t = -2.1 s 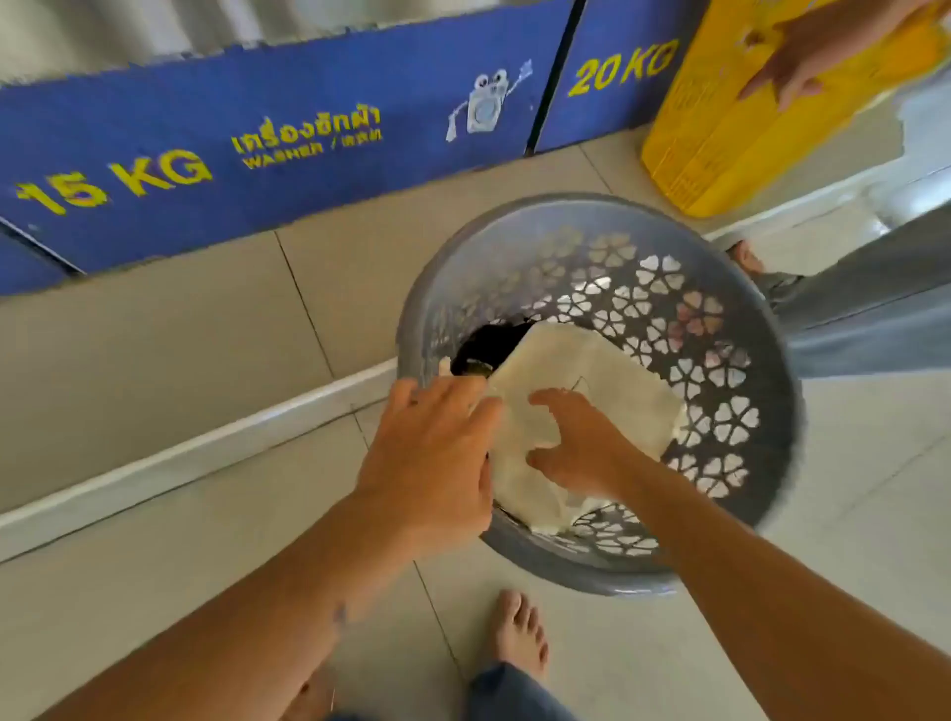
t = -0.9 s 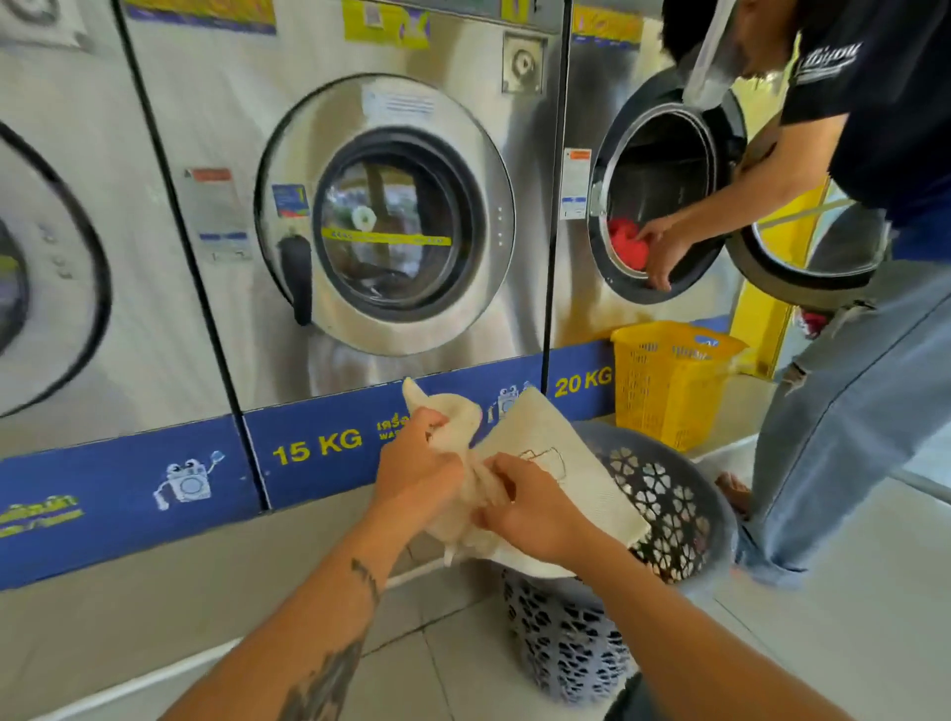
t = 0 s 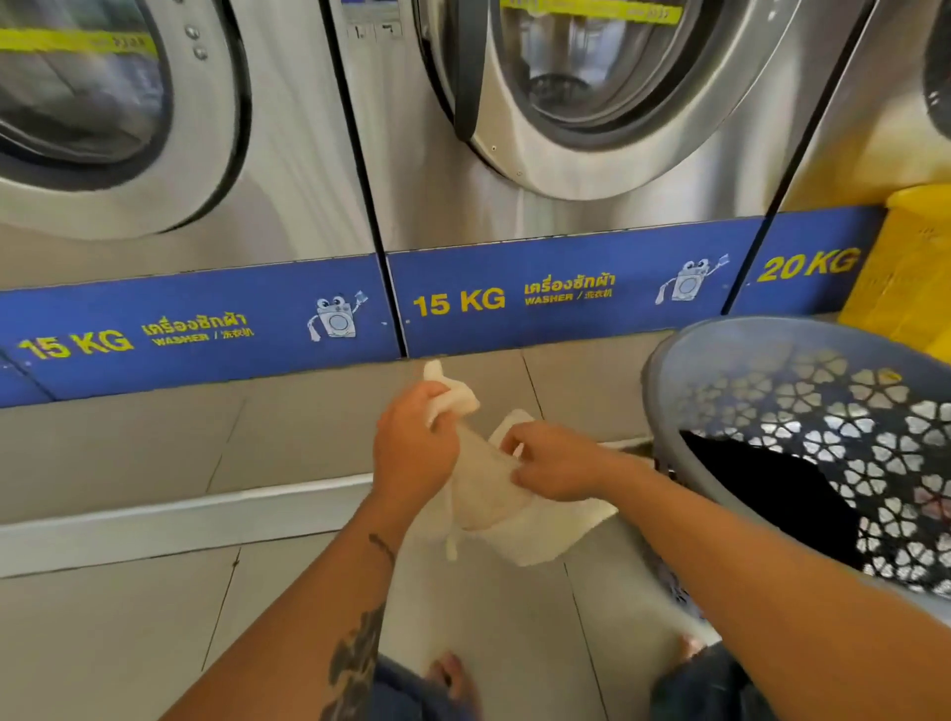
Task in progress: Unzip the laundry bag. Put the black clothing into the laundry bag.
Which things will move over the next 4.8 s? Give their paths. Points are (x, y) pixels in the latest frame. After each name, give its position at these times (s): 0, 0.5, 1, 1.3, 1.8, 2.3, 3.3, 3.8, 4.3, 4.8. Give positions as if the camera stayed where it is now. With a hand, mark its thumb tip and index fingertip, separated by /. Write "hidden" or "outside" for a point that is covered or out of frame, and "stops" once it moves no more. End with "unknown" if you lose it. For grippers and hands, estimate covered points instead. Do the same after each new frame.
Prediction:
cream mesh laundry bag: (490, 491) (525, 488) (572, 497) (590, 502) (609, 493) (607, 479) (585, 487) (569, 497) (544, 534) (549, 456)
black clothing: (780, 494) (780, 494) (780, 494) (780, 494) (780, 494) (736, 461) (758, 462) (793, 417) (656, 441) (686, 409)
left hand: (441, 415)/(449, 397) (462, 435)/(485, 419) (544, 382)/(560, 365) (566, 407)/(597, 379) (572, 394)/(630, 395) (596, 411)/(618, 376) (568, 421)/(600, 383) (529, 422)/(567, 391) (547, 383)/(585, 342) (571, 369)/(612, 332)
right hand: (512, 473)/(500, 454) (573, 474)/(571, 460) (629, 414)/(614, 409) (740, 417)/(735, 422) (723, 513)/(703, 439) (697, 506)/(704, 498) (733, 445)/(713, 426) (760, 349)/(751, 330) (612, 400)/(632, 361) (572, 466)/(561, 437)

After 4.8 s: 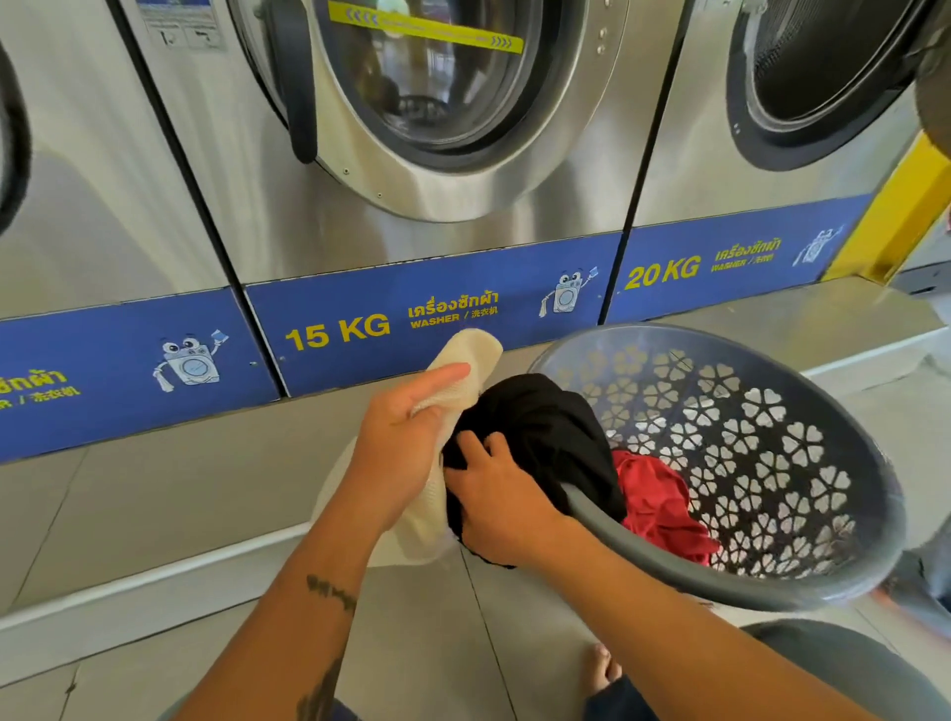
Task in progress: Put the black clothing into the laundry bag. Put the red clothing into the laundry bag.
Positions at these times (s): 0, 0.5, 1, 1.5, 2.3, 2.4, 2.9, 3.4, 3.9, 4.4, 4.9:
cream mesh laundry bag: (419, 505) (421, 495) (426, 504) (455, 481) (459, 508) (442, 496) (434, 508) (434, 494) (474, 554) (474, 562) (491, 543)
black clothing: (535, 446) (527, 467) (512, 454) (545, 404) (552, 394) (555, 408) (497, 433) (470, 437) (480, 499) (479, 503) (482, 476)
red clothing: (657, 505) (657, 505) (657, 505) (657, 505) (657, 505) (657, 505) (657, 505) (657, 505) (657, 505) (635, 509) (633, 533)
left hand: (434, 407)/(471, 363) (422, 401)/(451, 354) (431, 399)/(461, 353) (455, 368)/(477, 319) (444, 374)/(468, 330) (434, 371)/(463, 329) (427, 375)/(456, 341) (444, 377)/(469, 353) (435, 406)/(454, 392) (456, 442)/(474, 431) (474, 449)/(493, 427)
right hand: (455, 504)/(442, 473) (495, 493)/(457, 450) (513, 487)/(504, 438) (483, 486)/(466, 433) (491, 442)/(480, 383) (484, 485)/(458, 430) (524, 451)/(532, 404) (454, 464)/(444, 428) (477, 485)/(457, 459) (607, 477)/(591, 457) (619, 538)/(616, 484)

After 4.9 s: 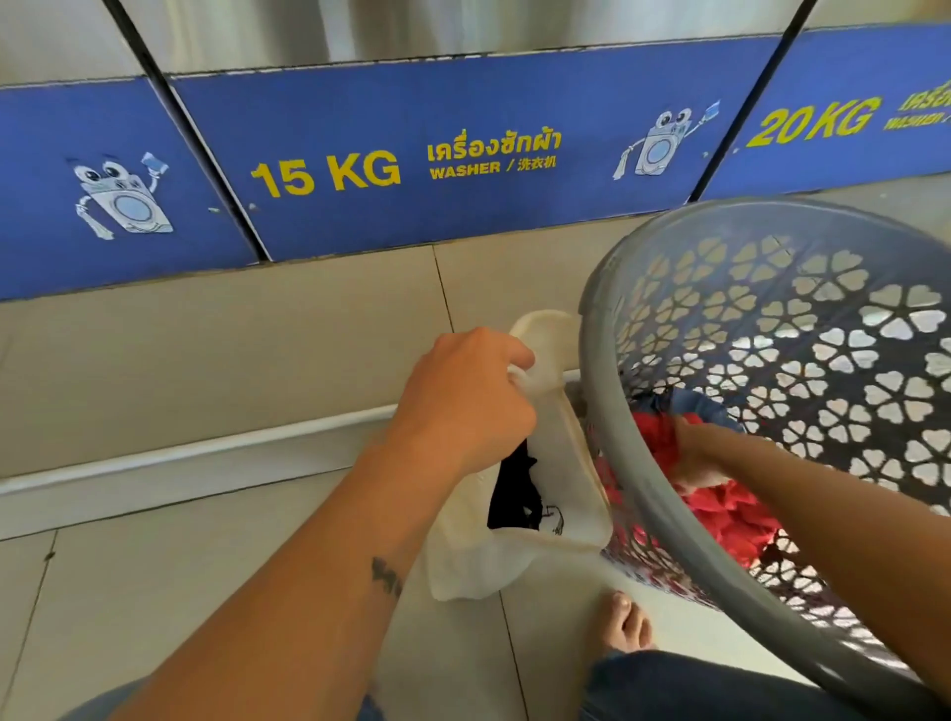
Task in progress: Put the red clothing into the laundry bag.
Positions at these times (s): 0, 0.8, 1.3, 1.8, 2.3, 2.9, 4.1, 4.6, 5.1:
cream mesh laundry bag: (513, 528) (501, 525) (399, 545) (400, 525) (433, 591) (411, 539) (428, 571) (459, 562) (422, 610)
black clothing: (516, 494) (543, 439) hidden hidden hidden hidden hidden hidden hidden
red clothing: (695, 491) (791, 371) (701, 419) (671, 404) (656, 457) (571, 464) (584, 526) (542, 460) (505, 506)
left hand: (503, 383)/(536, 349) (474, 196)/(513, 144) (476, 133)/(536, 63) (405, 189)/(446, 147) (401, 209)/(441, 174) (405, 223)/(440, 185) (467, 231)/(501, 194) (526, 212)/(583, 170) (395, 208)/(418, 159)
right hand: (671, 488)/(676, 418) (837, 261)/(873, 206) (510, 415)/(473, 341) (420, 425)/(424, 381) (554, 400)/(471, 357) (586, 452)/(575, 389) (636, 473)/(629, 413) (412, 483)/(401, 462) (518, 628)/(485, 444)

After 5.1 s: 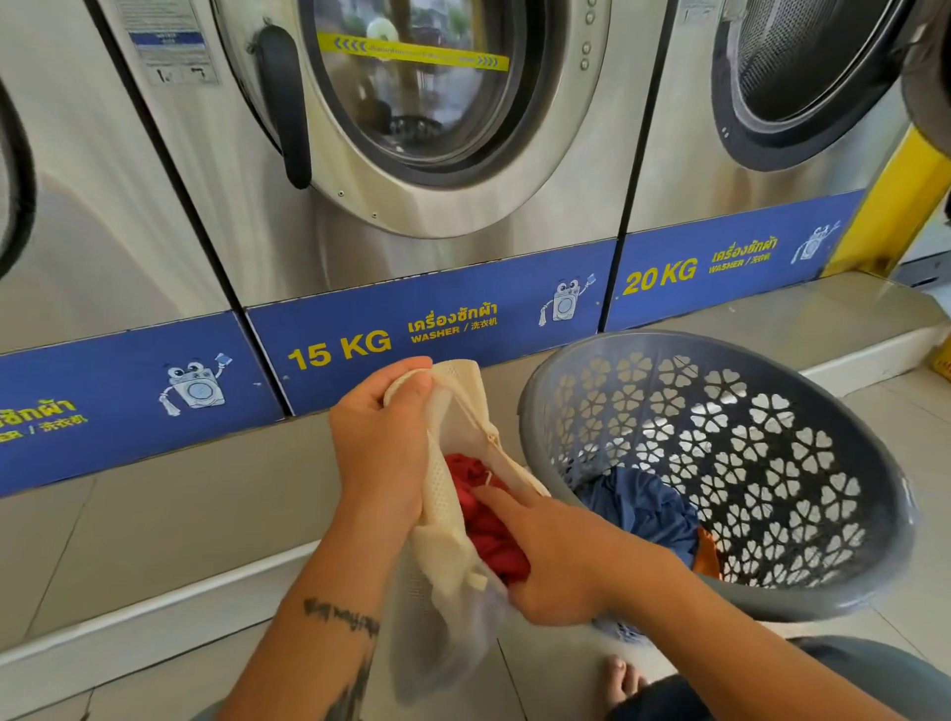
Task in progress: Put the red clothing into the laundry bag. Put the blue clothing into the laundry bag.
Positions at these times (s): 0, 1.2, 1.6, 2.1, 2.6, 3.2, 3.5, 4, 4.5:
cream mesh laundry bag: (446, 550) (452, 590) (449, 592) (495, 559) (491, 542) (473, 550) (460, 530) (427, 520) (437, 537)
red clothing: (483, 513) (466, 531) (484, 555) (520, 521) (507, 508) (501, 510) (493, 491) hidden hidden
blue clothing: (642, 510) (642, 510) (642, 510) (612, 498) (630, 503) (609, 464) (621, 431) (534, 459) (483, 505)
left hand: (417, 371)/(424, 353) (405, 424)/(448, 439) (431, 439)/(476, 440) (478, 450)/(503, 433) (468, 450)/(491, 441) (458, 411)/(481, 400) (444, 370)/(465, 346) (438, 379)/(455, 354) (423, 379)/(441, 361)
right hand: (501, 585)/(468, 486) (484, 547)/(481, 550) (616, 473)/(584, 432) (634, 543)/(611, 476) (610, 564)/(589, 511) (648, 451)/(634, 442) (634, 379)/(628, 368) (460, 491)/(443, 476) (494, 458)/(447, 440)

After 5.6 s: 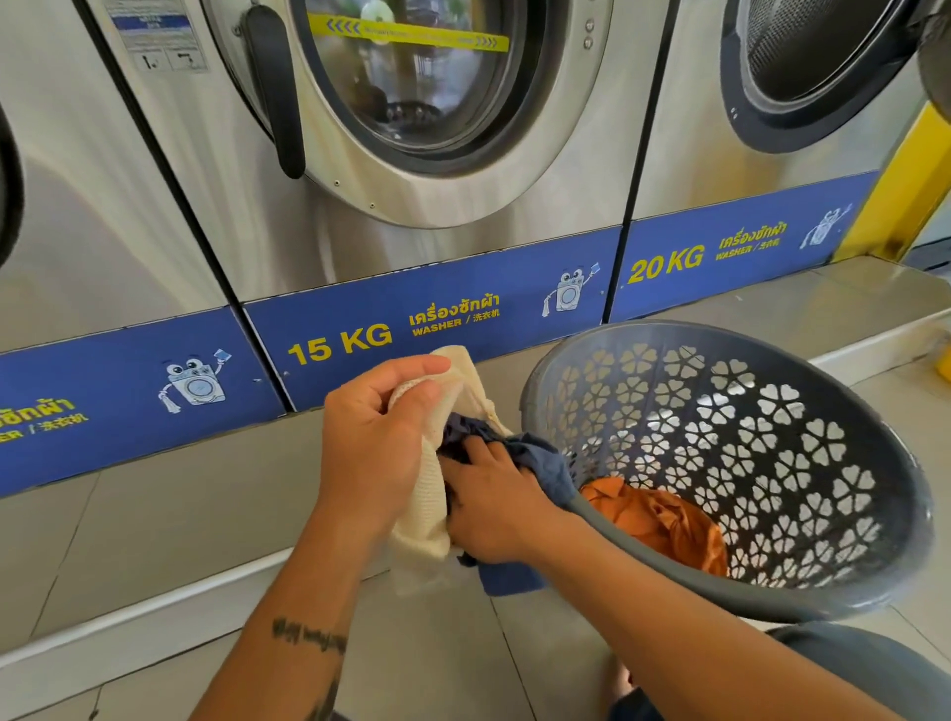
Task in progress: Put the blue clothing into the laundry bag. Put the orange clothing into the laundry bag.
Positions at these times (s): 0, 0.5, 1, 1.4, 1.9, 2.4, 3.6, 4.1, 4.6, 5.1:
cream mesh laundry bag: (426, 505) (419, 541) (420, 535) (418, 547) (425, 573) (433, 592) (504, 551) (497, 553) (489, 554) (493, 594)
red clothing: hidden hidden hidden hidden hidden (497, 599) (536, 513) (535, 513) (534, 521) (548, 575)
blue clothing: (513, 491) (490, 494) (465, 481) (458, 485) (449, 525) (458, 551) (523, 517) (524, 519) (521, 523) (508, 540)
orange clothing: (661, 525) (661, 525) (661, 525) (661, 525) (661, 525) (661, 525) (659, 556) (656, 551) (653, 545) (602, 444)
left hand: (431, 381)/(448, 364) (394, 339)/(402, 308) (429, 381)/(449, 358) (413, 384)/(437, 363) (383, 419)/(432, 425) (411, 427)/(445, 421) (492, 450)/(517, 451) (496, 454)/(516, 443) (491, 460)/(508, 444) (460, 488)/(495, 485)
right hand: (437, 505)/(423, 455) (491, 575)/(486, 447) (461, 477)/(443, 452) (470, 535)/(460, 535) (496, 524)/(489, 495) (602, 467)/(586, 453) (575, 547)/(591, 507) unknown

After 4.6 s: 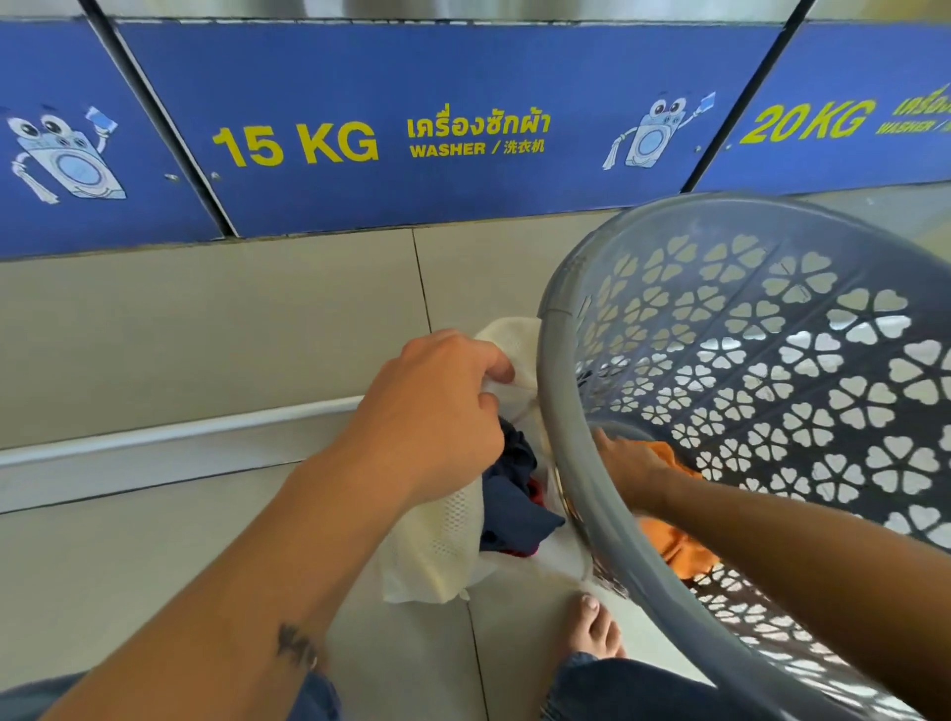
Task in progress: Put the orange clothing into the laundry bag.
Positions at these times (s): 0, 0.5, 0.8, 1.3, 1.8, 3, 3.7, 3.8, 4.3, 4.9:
cream mesh laundry bag: (453, 528) (445, 599) (401, 629) (328, 613) (357, 601) (345, 603) (326, 568) (317, 564) (391, 584) (347, 652)
red clothing: (533, 494) (537, 589) (501, 596) hidden hidden hidden hidden hidden hidden hidden
blue clothing: (513, 498) (486, 523) (435, 540) hidden hidden hidden hidden hidden hidden hidden
orange clothing: (672, 513) (749, 465) hidden (446, 454) (388, 511) (386, 479) (378, 464) (378, 491) (434, 504) outside
left hand: (486, 384)/(519, 362) (425, 426)/(483, 436) (335, 441)/(393, 416) (292, 415)/(334, 375) (281, 431)/(330, 389) (294, 414)/(342, 389) (322, 410)/(362, 388) (314, 403)/(361, 376) (404, 403)/(443, 393) (268, 510)/(341, 438)
right hand: (589, 492)/(568, 446) (688, 390)/(673, 281) (615, 309)/(755, 141) (362, 509)/(342, 455) (373, 490)/(350, 470) (339, 532)/(336, 504) (351, 553)/(347, 466) (325, 560)/(331, 474) (423, 453)/(421, 450) (403, 567)/(401, 552)

